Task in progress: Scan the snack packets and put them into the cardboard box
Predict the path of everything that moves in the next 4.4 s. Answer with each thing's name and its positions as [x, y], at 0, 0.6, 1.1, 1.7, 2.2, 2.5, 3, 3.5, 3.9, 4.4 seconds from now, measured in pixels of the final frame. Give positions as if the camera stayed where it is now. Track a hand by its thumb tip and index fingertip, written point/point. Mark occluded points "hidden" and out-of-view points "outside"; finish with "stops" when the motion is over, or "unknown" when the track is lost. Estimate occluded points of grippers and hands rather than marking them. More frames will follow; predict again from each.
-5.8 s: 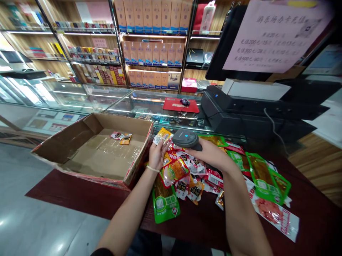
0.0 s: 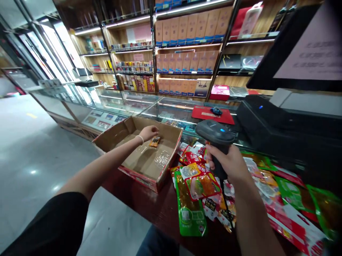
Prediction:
black barcode scanner: [216, 137] [209, 139] [220, 139] [214, 138] [199, 142] [201, 141] [301, 175] outside outside [276, 185]
small orange and white snack packet: [155, 142] [157, 142] [163, 122] [172, 127] [167, 123] [167, 122] [198, 134] [245, 167] [251, 168] [251, 168]
left hand: [158, 134]/[158, 132] [157, 145]/[156, 144] [163, 123]/[162, 122] [171, 128]/[171, 126] [169, 123]/[168, 122] [169, 123]/[167, 121] [197, 137]/[195, 132] [244, 170]/[241, 166] [240, 164]/[242, 158] [202, 162]/[202, 158]
right hand: [205, 145]/[206, 149] [199, 146]/[200, 151] [209, 148]/[208, 149] [204, 147]/[206, 152] [193, 151]/[198, 146] [196, 151]/[201, 151] [283, 181]/[289, 186] outside [335, 217]/[325, 220] [263, 187]/[260, 193]

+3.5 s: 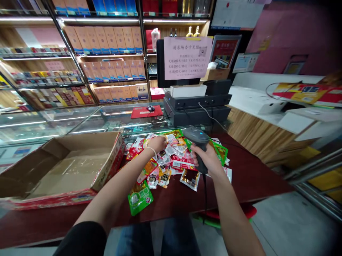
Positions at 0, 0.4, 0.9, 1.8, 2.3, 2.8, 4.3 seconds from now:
black barcode scanner: [197, 140] [191, 139] [171, 143] [175, 143] [172, 145] [162, 154] [146, 135]
small orange and white snack packet: [166, 141] [164, 139] [164, 139] [153, 142] [138, 145] [138, 145] [99, 159]
left hand: [166, 143]/[166, 141] [158, 140]/[159, 136] [137, 151]/[138, 148] [148, 150]/[151, 143] [136, 147]/[136, 146] [136, 147]/[136, 145] [93, 147]/[96, 145]
right hand: [190, 145]/[195, 147] [183, 145]/[186, 149] [166, 147]/[168, 152] [170, 147]/[172, 155] [166, 151]/[169, 158] [158, 161]/[162, 160] [141, 140]/[147, 146]

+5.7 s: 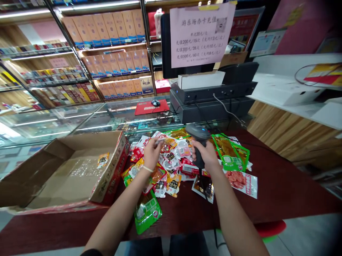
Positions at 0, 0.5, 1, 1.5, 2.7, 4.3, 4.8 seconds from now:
black barcode scanner: [199, 136] [178, 144] [168, 153] [172, 149] [174, 149] [170, 151] [168, 152]
small orange and white snack packet: [159, 143] [142, 145] [140, 144] [139, 143] [93, 166] stops
red-edged orange snack pouch: [157, 175] [157, 175] [157, 175] [157, 175] [157, 175] [145, 154] [145, 152]
left hand: [162, 142]/[161, 141] [139, 145]/[139, 146] [139, 145]/[138, 143] [140, 146]/[138, 143] [124, 158]/[127, 153] [143, 159]/[140, 151] [143, 159]/[141, 151]
right hand: [190, 140]/[193, 145] [172, 151]/[179, 157] [164, 164]/[168, 162] [166, 157]/[173, 161] [169, 156]/[174, 160] [164, 160]/[170, 157] [163, 161]/[171, 166]

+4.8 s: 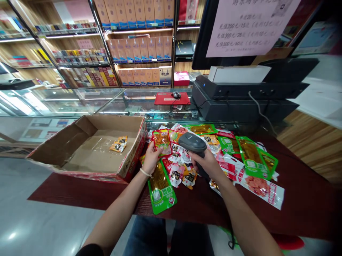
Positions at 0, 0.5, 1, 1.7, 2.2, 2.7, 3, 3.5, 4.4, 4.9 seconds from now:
black barcode scanner: [193, 145] [198, 144] [197, 144] [217, 138] [220, 136] [216, 137] [205, 139] [202, 142] [187, 145] [190, 158]
red-edged orange snack pouch: [162, 142] [136, 119] [119, 142] stops
red-edged orange snack pouch: [175, 137] [175, 137] [175, 137] [175, 137] [184, 140] [171, 133] [172, 135] [172, 135] [117, 143] [115, 146]
left hand: [165, 147]/[162, 140] [128, 130]/[126, 124] [116, 131]/[118, 127] [176, 140]/[179, 135] [184, 147]/[187, 137] [176, 137]/[174, 133] [175, 137]/[172, 133] [175, 138]/[173, 134] [111, 139]/[113, 134] [126, 149]/[129, 146]
right hand: [188, 152]/[194, 159] [191, 150]/[196, 157] [190, 150]/[194, 157] [210, 142]/[210, 147] [213, 140]/[212, 144] [208, 141]/[208, 145] [199, 145]/[203, 148] [195, 148]/[200, 153] [180, 153]/[186, 160] [183, 168]/[189, 174]

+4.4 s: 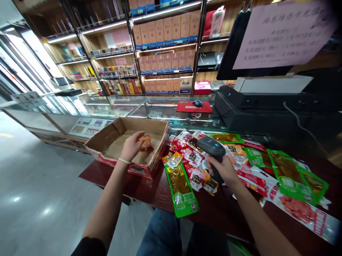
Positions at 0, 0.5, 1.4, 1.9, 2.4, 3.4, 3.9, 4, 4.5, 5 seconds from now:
black barcode scanner: [212, 149] [215, 162] [234, 181] [209, 176] [213, 172] [210, 165] [222, 166] [223, 164] [222, 146] [214, 153]
red-edged orange snack pouch: [144, 142] [142, 145] [138, 150] stops
small pink and white snack packet: [197, 179] [197, 179] [188, 162] [185, 158] [186, 155] [131, 143] stops
small yellow and white snack packet: [174, 160] [174, 160] [174, 160] [174, 160] [174, 160] [174, 160] [175, 160] [176, 159] [190, 147] [189, 145]
left hand: [145, 137]/[146, 133] [160, 146]/[161, 143] [191, 167]/[190, 164] [188, 164]/[187, 160] [188, 162]/[185, 156] [157, 151]/[161, 146] [178, 165]/[183, 158] [178, 165]/[181, 158] [194, 148]/[191, 145] [193, 148]/[189, 142]
right hand: [205, 156]/[210, 164] [208, 170]/[213, 177] [225, 187]/[230, 194] [206, 185]/[208, 174] [209, 181]/[211, 171] [206, 175]/[206, 167] [217, 177]/[220, 177] [217, 174]/[223, 178] [217, 153]/[223, 161] [212, 160]/[214, 157]

